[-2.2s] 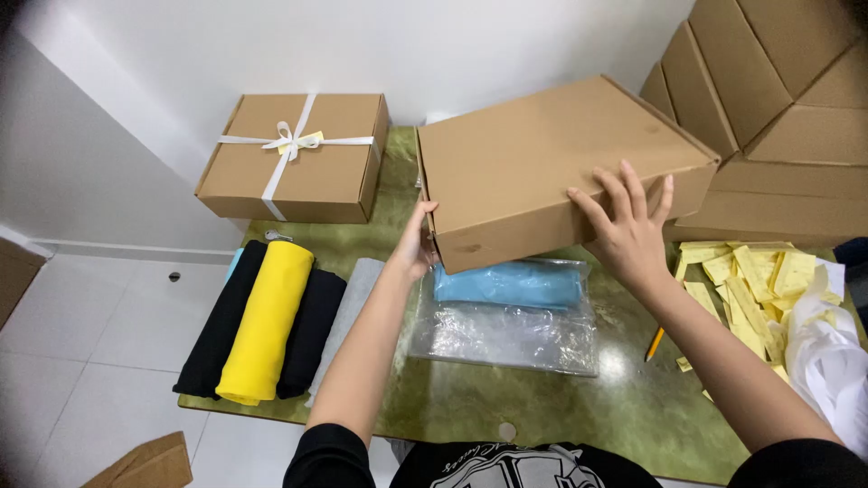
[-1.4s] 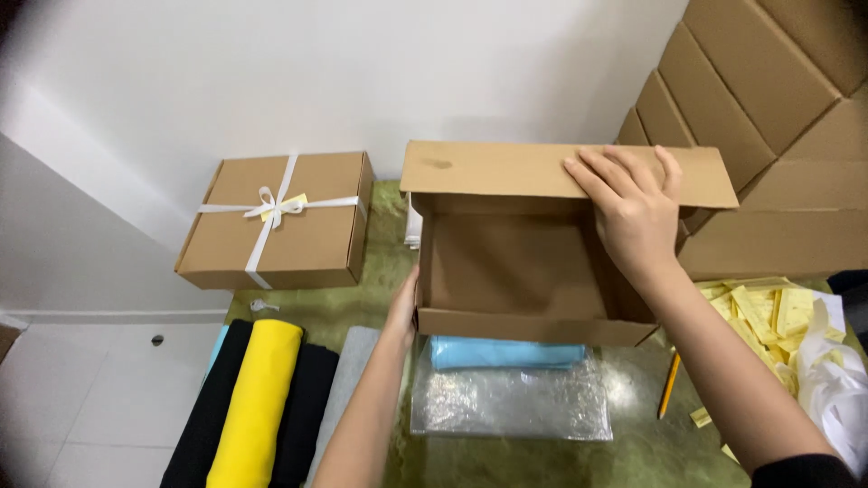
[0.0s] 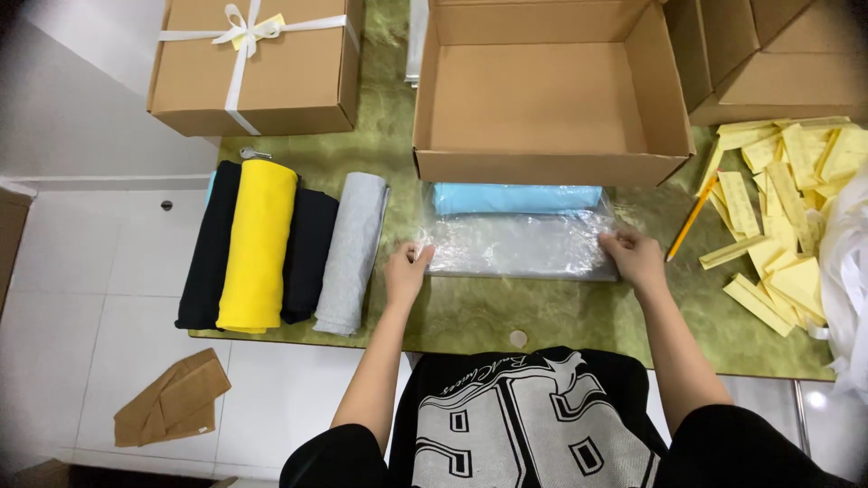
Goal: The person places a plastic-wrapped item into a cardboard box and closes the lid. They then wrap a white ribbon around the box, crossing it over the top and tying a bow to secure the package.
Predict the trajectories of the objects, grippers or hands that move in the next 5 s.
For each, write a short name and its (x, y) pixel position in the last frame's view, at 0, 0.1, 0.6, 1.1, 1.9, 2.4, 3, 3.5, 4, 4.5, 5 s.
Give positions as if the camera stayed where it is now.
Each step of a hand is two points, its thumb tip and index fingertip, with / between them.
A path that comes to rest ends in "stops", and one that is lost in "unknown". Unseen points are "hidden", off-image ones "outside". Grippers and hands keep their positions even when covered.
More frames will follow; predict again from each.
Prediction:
plain brown cardboard mailer box: (542, 92) (542, 92) (542, 92) (542, 92) (542, 92) (542, 92) (547, 67) (543, 88) (557, 106) (561, 128) (550, 132)
clear plastic bag with rolled blue cloth: (518, 225) (517, 228) (521, 268) (527, 276) (565, 144) (538, 115) (528, 135) (528, 135) (528, 135) hidden hidden
left hand: (432, 251)/(421, 254) (436, 261)/(425, 267) (434, 291)/(422, 283) (454, 234)/(439, 240) (473, 105)/(454, 110) (481, 98)/(453, 92) (433, 187)/(428, 151) (421, 191)/(419, 157) (393, 168)/(400, 153) (403, 169)/(403, 148) (418, 184)/(399, 160)
right hand: (598, 233)/(617, 233) (594, 246)/(606, 244) (613, 310)/(617, 309) (619, 256)/(616, 266) (673, 128)/(662, 117) (607, 90)/(610, 78) outside (681, 21)/(668, 24) (683, 141)/(688, 117) (655, 245)/(706, 198) (648, 278)/(680, 228)

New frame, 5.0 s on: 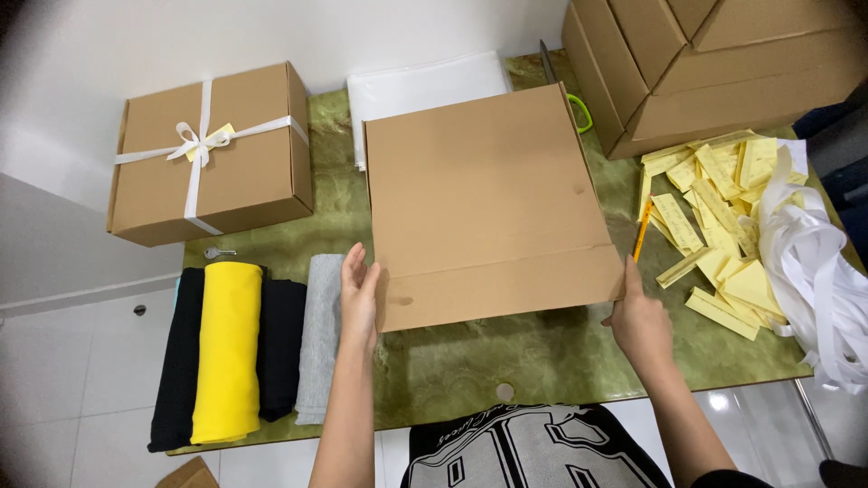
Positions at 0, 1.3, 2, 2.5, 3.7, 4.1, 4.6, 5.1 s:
plain brown cardboard mailer box: (486, 203) (474, 188) (489, 141) (488, 131) (479, 106) (479, 151) (477, 184) (504, 254)
left hand: (378, 265)/(357, 244) (322, 234)/(341, 207) (280, 150)/(304, 133) (276, 145)/(299, 117) (339, 156)/(301, 128) (335, 202)/(336, 198) (371, 239)/(370, 242) (415, 307)/(392, 312)
right hand: (614, 313)/(631, 261) (659, 178)/(620, 166) (687, 71)/(639, 54) (700, 70)/(642, 49) (599, 111)/(628, 64) (625, 155)/(622, 141) (586, 206)/(591, 215) (632, 307)/(624, 298)

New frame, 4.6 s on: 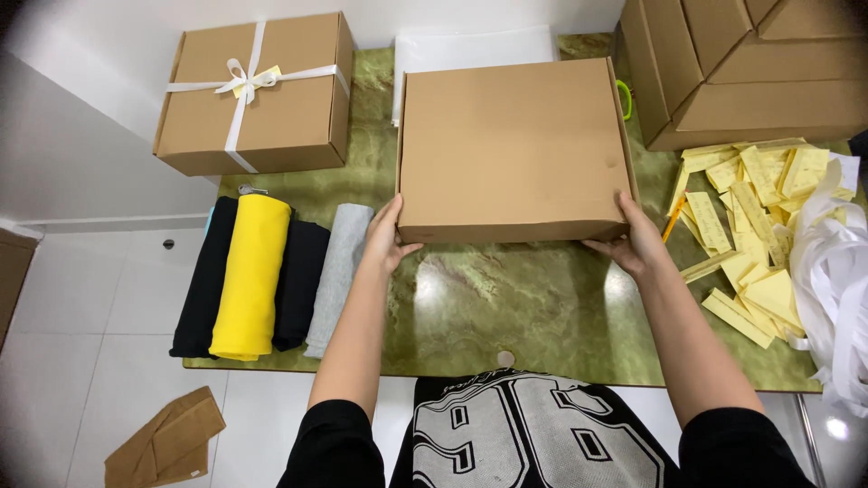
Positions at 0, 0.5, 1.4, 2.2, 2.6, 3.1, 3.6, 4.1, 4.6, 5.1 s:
plain brown cardboard mailer box: (513, 152) (529, 224) (524, 259) stops
long white ribbon: hidden hidden hidden hidden hidden hidden (813, 334) (712, 367) (601, 388) (607, 396)
left hand: (401, 190)/(399, 196) (435, 258)/(411, 265) (567, 314)/(564, 280) (790, 334)/(797, 323) (835, 345)/(845, 335) (821, 324)/(809, 322) (808, 323)/(781, 312) (668, 356)/(654, 351) (431, 424)/(447, 419) (439, 409)/(413, 393)
right hand: (620, 186)/(623, 200) (650, 292)/(643, 286) (825, 405)/(816, 387) outside/(867, 281) outside outside (849, 404)/(828, 402) (804, 350)/(753, 342) (710, 332)/(713, 344) (661, 328)/(659, 332)

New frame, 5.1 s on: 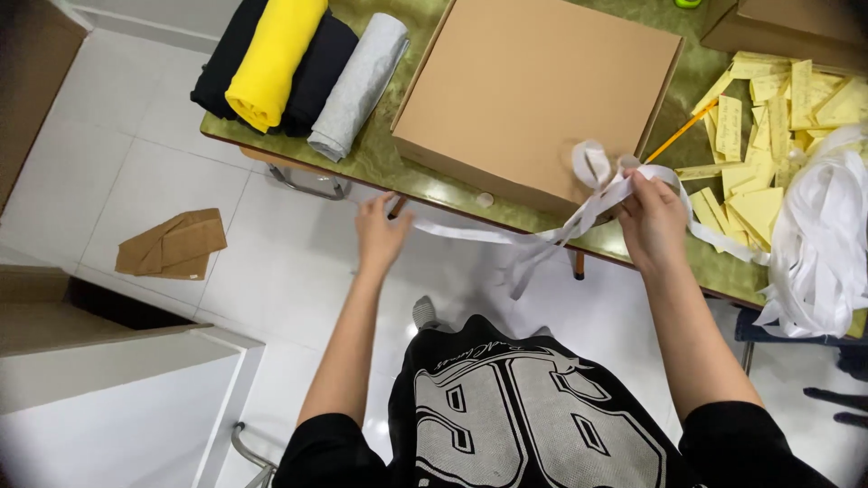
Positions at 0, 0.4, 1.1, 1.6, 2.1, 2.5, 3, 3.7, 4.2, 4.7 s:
long white ribbon: (563, 230) (555, 216) (434, 237) (383, 137) (455, 159) (492, 176) (499, 203) (463, 215) (456, 218) (469, 222)
left hand: (412, 209)/(394, 194) (542, 232)/(542, 211) (375, 122)/(385, 118) (375, 140)/(368, 131) (346, 161)/(333, 170) (431, 199)/(463, 152) (398, 183)/(397, 193) (436, 213)/(442, 218) (456, 212)/(457, 222) (439, 219)/(437, 227)
right hand: (635, 175)/(632, 178) (576, 179)/(562, 182) (570, 253)/(571, 255) (399, 132)/(385, 146) (589, 139)/(581, 166) (522, 168)/(514, 185) (634, 234)/(620, 247) (485, 213)/(487, 225) (516, 202)/(508, 197) (495, 216)/(498, 230)

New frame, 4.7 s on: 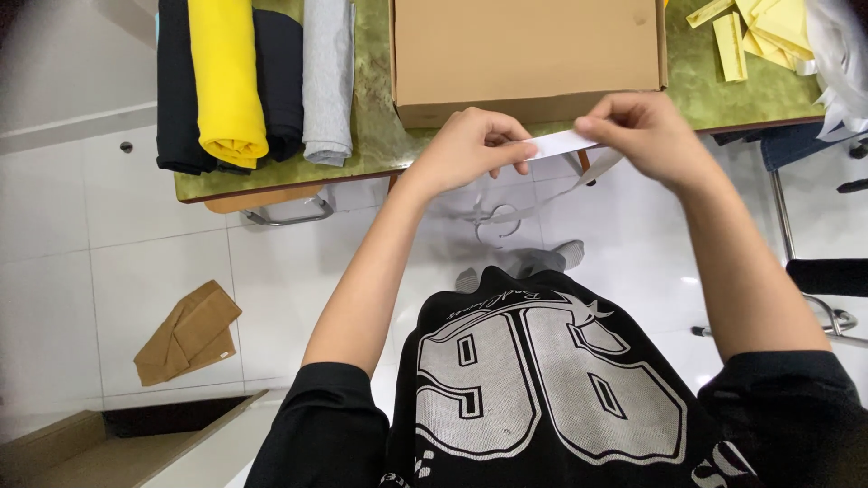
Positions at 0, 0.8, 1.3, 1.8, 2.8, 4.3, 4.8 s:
plain brown cardboard mailer box: (529, 45) (529, 45) (529, 45) (529, 45) (521, 0) outside outside
long white ribbon: (559, 142) (562, 132) (584, 59) outside outside outside outside
left hand: (534, 151)/(533, 162) (521, 143)/(527, 146) (411, 86)/(402, 111) outside/(365, 17) (385, 11)/(389, 24) outside outside
right hand: (577, 127)/(585, 140) (591, 127)/(594, 132) (764, 23)/(780, 32) outside outside/(646, 3) outside outside

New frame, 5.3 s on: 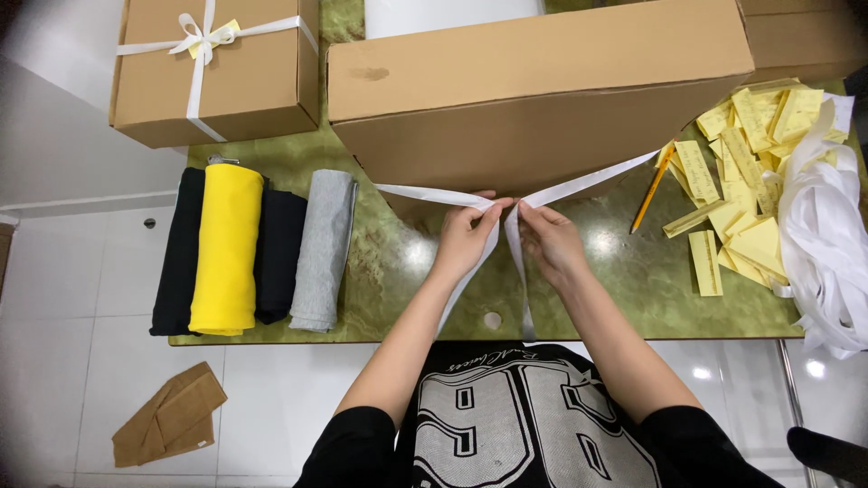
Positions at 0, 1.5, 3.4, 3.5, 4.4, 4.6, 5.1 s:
left hand: (501, 205)/(509, 196) (506, 207)/(502, 219) unknown
right hand: (521, 203)/(518, 208) (501, 209)/(506, 203) (517, 214)/(528, 226) (517, 214)/(531, 226) (530, 210)/(532, 225) (534, 209)/(532, 219) (559, 210)/(560, 197)

